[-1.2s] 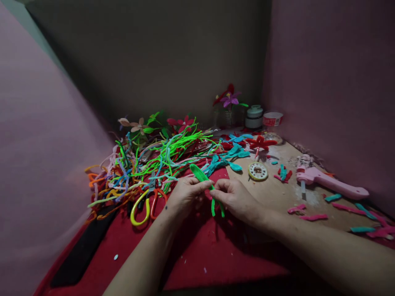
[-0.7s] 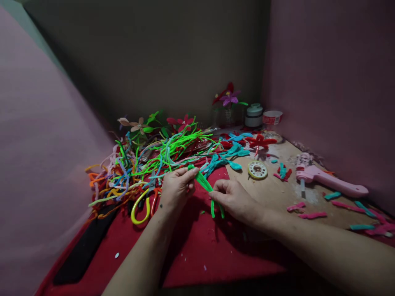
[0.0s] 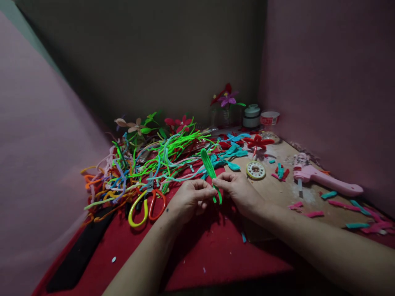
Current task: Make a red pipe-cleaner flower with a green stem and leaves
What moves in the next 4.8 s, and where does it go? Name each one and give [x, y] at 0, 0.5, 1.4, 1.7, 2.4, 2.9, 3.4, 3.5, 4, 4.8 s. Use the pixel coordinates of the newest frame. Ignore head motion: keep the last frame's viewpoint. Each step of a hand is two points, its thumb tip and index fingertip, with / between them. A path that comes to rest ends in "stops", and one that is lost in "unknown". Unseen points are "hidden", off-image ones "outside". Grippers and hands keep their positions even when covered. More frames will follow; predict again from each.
green pipe-cleaner leaf: [210, 171] [211, 173] [207, 156] [220, 157] [231, 164] stops
left hand: [217, 189]/[210, 195] [223, 192]/[221, 198] [209, 178]/[204, 183] [220, 174]/[214, 177] [181, 159]/[181, 161] [169, 162]/[169, 166] [184, 160]/[186, 160] [185, 163]/[186, 162] [182, 159]/[183, 162] [181, 154]/[182, 156]
right hand: [212, 180]/[218, 189] [213, 181]/[220, 189] [209, 188]/[213, 197] [206, 205]/[212, 211] [204, 208]/[208, 214] [203, 207]/[209, 215] [200, 212]/[206, 219] [200, 213]/[205, 220] [201, 214]/[204, 222] [200, 215]/[202, 222]

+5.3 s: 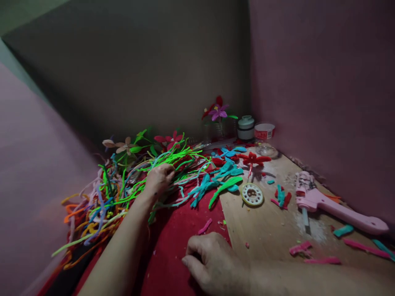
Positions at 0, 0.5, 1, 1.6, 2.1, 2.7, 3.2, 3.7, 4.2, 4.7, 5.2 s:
bunch of green pipe cleaners: hidden [151, 153] [188, 188] [206, 197] [205, 227] [204, 227] [210, 243] [209, 226] [220, 246] [212, 251] [213, 255]
thin dark green stem: hidden hidden hidden hidden hidden [139, 134] [125, 128] hidden hidden hidden hidden
left hand: [173, 173]/[175, 174] [160, 161]/[161, 161] [182, 192]/[187, 191] [174, 188]/[177, 188] [158, 158]/[160, 156] [146, 147]/[146, 146] [129, 144]/[130, 144] [143, 158]/[141, 147] [155, 186]/[155, 189] [164, 198]/[164, 199] [163, 202]/[163, 207]
right hand: [187, 261]/[188, 268] [188, 256]/[192, 269] [186, 183]/[181, 187] [217, 177]/[215, 181] [213, 192]/[212, 196] [210, 199]/[208, 199] [211, 197]/[214, 199] [213, 195]/[216, 195] [215, 196]/[216, 200] [215, 197]/[218, 198] [213, 200]/[216, 201]

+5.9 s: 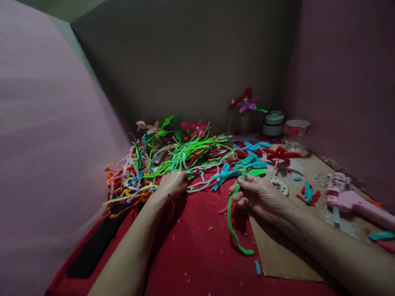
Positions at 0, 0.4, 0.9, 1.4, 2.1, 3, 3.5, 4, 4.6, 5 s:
bunch of green pipe cleaners: [230, 220] [230, 218] [228, 215] [208, 189] [227, 183] [228, 187] [232, 182] [233, 183] [238, 174] [229, 179]
left hand: [185, 184]/[187, 185] [188, 174]/[187, 177] [193, 162]/[193, 164] [200, 168]/[201, 168] [209, 161]/[214, 162] [227, 189]/[234, 196] [228, 189]/[232, 198] [226, 194]/[232, 198] [225, 185]/[230, 182] [221, 179]/[223, 177]
right hand: [237, 182]/[241, 182] [237, 183]/[240, 183] [237, 182]/[235, 180] [215, 162]/[218, 156] [238, 155]/[234, 158] [241, 163]/[238, 171] [241, 165]/[238, 165] [243, 161]/[242, 166] [238, 166]/[238, 171] [232, 174]/[235, 182]

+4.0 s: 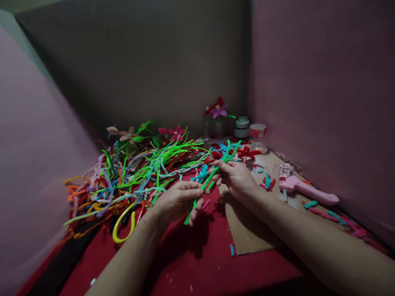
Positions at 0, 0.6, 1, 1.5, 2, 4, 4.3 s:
bunch of green pipe cleaners: [208, 181] [212, 173] [205, 177] [201, 174] [206, 183] [195, 211] [198, 205]
left hand: [202, 192]/[208, 194] [200, 183]/[205, 180] [197, 178]/[200, 176] [189, 174]/[189, 173] [195, 184]/[192, 188] unknown
right hand: [216, 160]/[216, 165] [212, 165]/[213, 170] [208, 173]/[210, 180] [207, 173]/[214, 181] [209, 170]/[218, 175] [196, 211]/[178, 205] [200, 211]/[190, 218]

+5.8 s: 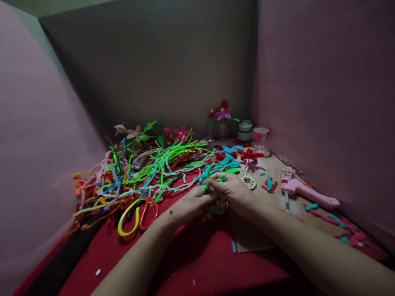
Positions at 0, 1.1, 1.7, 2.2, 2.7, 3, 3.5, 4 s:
bunch of green pipe cleaners: [210, 192] [210, 193] [202, 185] [215, 186] [205, 184] [193, 195] [189, 187] [194, 181]
left hand: [221, 194]/[221, 205] [208, 178]/[212, 176] [189, 170]/[194, 171] [199, 181]/[198, 177] [184, 174]/[183, 171] [173, 169]/[170, 169] [146, 157]/[140, 158] [159, 137]/[163, 140]
right hand: [208, 180]/[207, 184] [203, 188]/[212, 197] [220, 165]/[217, 173] [241, 153]/[235, 158] [241, 155]/[234, 166] [196, 241]/[191, 251] [250, 170]/[236, 187] [201, 199]/[198, 205]

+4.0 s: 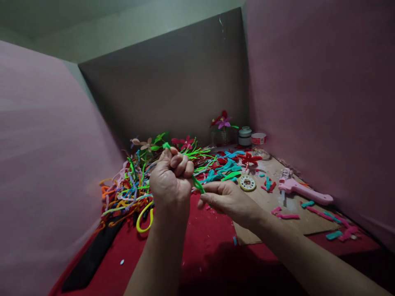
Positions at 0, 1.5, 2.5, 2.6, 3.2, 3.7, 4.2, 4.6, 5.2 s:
bunch of green pipe cleaners: [195, 180] [194, 168] [188, 171] [187, 171] [189, 175] [191, 176] [197, 174] [198, 176] [201, 179]
left hand: [168, 148]/[171, 150] [182, 148]/[181, 148] [192, 164]/[193, 165] [191, 165]/[192, 166] [193, 170]/[194, 171] [196, 170]/[197, 172] [203, 172]/[204, 174] [201, 174]/[201, 183] [206, 174]/[208, 176]
right hand: [201, 194]/[199, 199] [203, 177]/[207, 188] [204, 194]/[197, 194] [206, 195]/[198, 194] [211, 198]/[198, 196] [215, 202]/[200, 199] [207, 196]/[203, 199] [214, 209]/[209, 207] [205, 194]/[204, 198]

